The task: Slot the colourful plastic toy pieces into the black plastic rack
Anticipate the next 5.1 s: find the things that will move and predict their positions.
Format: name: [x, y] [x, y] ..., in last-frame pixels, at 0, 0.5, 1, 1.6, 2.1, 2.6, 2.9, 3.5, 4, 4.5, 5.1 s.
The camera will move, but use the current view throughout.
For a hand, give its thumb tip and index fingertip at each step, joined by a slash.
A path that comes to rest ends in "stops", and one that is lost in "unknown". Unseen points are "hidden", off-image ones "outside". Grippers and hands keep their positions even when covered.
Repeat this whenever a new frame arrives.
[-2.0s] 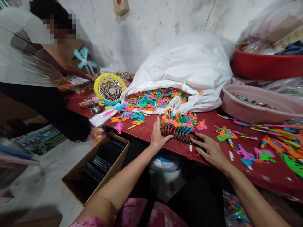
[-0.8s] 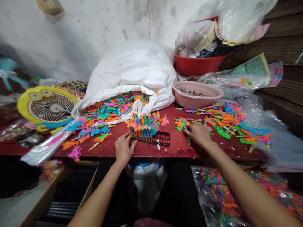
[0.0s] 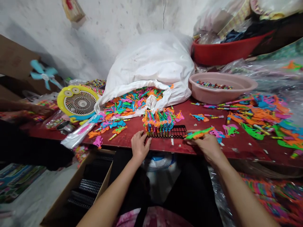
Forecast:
black plastic rack: [167, 132] [165, 134] [166, 134] [171, 128] [174, 130] [171, 131] [171, 131] [171, 132] [165, 134] [162, 135] [159, 130]
green and orange toy pieces: [199, 134] [188, 126] [177, 125] hidden hidden hidden hidden hidden hidden hidden hidden
left hand: [150, 138]/[149, 134] [151, 146]/[150, 138] [152, 146]/[150, 139] [168, 129]/[169, 119] [180, 121]/[178, 122] [174, 124]/[177, 117] [178, 121]/[179, 118] [174, 121]/[173, 122] [166, 145]/[166, 143] [157, 136]/[152, 132] [151, 129]/[152, 124]
right hand: [186, 136]/[189, 135] [177, 131]/[181, 135] [176, 133]/[180, 137] [175, 135]/[174, 136] [175, 134]/[177, 138] [175, 131]/[175, 135] [174, 132]/[175, 136] [175, 134]/[174, 135] [171, 142]/[172, 143] [173, 150]/[169, 148] [214, 118]/[206, 115]

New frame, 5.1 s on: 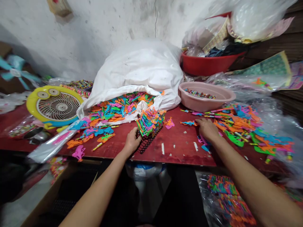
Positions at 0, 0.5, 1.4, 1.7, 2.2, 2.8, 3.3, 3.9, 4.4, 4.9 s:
black plastic rack: [150, 137] [150, 136] [151, 131] [152, 132] [145, 136] [143, 140] [140, 140] [141, 140] [147, 135] [148, 139]
blue and orange toy pieces: [189, 123] [187, 122] [169, 131] [165, 135] [167, 139] [161, 141] [156, 141] [151, 139] [152, 134] hidden
right hand: [201, 125]/[195, 122] [193, 129]/[195, 129] [167, 139]/[166, 138] [165, 140]/[164, 139] [161, 144]/[159, 142] [156, 144]/[155, 142] [151, 144]/[153, 146] [149, 141]/[152, 144] [150, 141]/[151, 142] [151, 139]/[152, 140]

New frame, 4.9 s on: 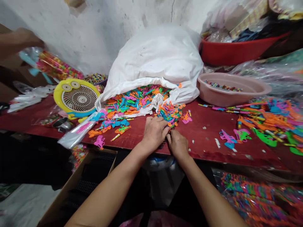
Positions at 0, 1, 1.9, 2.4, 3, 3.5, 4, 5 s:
black plastic rack: [167, 132] [166, 132] [163, 127] [162, 127] [171, 135] [172, 133] [172, 132] [174, 133]
left hand: [171, 127]/[169, 128] [179, 122]/[174, 121] [168, 121]/[167, 119] [165, 144]/[163, 134] [179, 155]/[176, 143] [179, 156]/[176, 143] [176, 154]/[176, 143] [188, 151]/[182, 140]
right hand: [169, 133]/[169, 134] [167, 131]/[168, 131] [165, 127]/[165, 126] [170, 125]/[171, 125] [177, 130]/[179, 132] [178, 131]/[180, 130] [177, 132]/[178, 131] [247, 123]/[249, 125]

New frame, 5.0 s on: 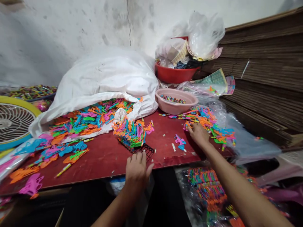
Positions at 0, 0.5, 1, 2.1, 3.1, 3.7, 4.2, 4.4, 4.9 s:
black plastic rack: [137, 147] [138, 145] [137, 144] [142, 150] [141, 154] [143, 149] [147, 145] [137, 150] [139, 147]
left hand: [150, 162]/[144, 152] [152, 162]/[149, 151] [141, 160]/[140, 151] [158, 166]/[152, 155] [159, 140]/[156, 137] [156, 139]/[154, 137] [156, 138]/[153, 135] [163, 150]/[165, 142] [158, 167]/[158, 153]

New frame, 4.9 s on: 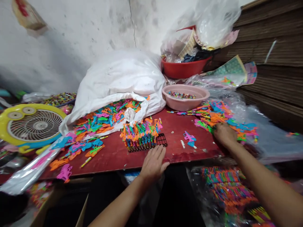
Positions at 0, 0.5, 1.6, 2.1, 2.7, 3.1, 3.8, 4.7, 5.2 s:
black plastic rack: [147, 143] [132, 149] [130, 148] [135, 142] [129, 142] [129, 142] [129, 142] [126, 149] [125, 150]
blue and orange toy pieces: hidden hidden [151, 150] [151, 150] [148, 149] [144, 153] [139, 149] [148, 145] [139, 148]
left hand: [167, 162]/[166, 149] [137, 160]/[136, 163] [123, 151]/[122, 144] [125, 143]/[127, 135] [129, 156]/[133, 152] [138, 153]/[139, 149] [136, 156]/[139, 156] [130, 166]/[130, 156] [129, 167]/[130, 158]

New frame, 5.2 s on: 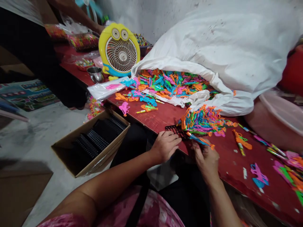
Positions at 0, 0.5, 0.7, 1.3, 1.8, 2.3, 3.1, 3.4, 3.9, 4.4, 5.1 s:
black plastic rack: [185, 131] [183, 130] [182, 130] [199, 129] [204, 134] [208, 133] [203, 133] [205, 134] [206, 134] [219, 144] [197, 133]
blue and orange toy pieces: [200, 141] [197, 136] [196, 135] [202, 133] [204, 133] hidden hidden hidden hidden hidden hidden
left hand: [179, 148]/[183, 140] [179, 148]/[183, 141] [179, 148]/[183, 141] [199, 138]/[199, 131] [206, 136]/[205, 134] [211, 133]/[216, 125] [209, 130]/[210, 125] [219, 132]/[223, 118] [220, 127]/[222, 121] [232, 114]/[230, 108] [185, 144]/[187, 139]

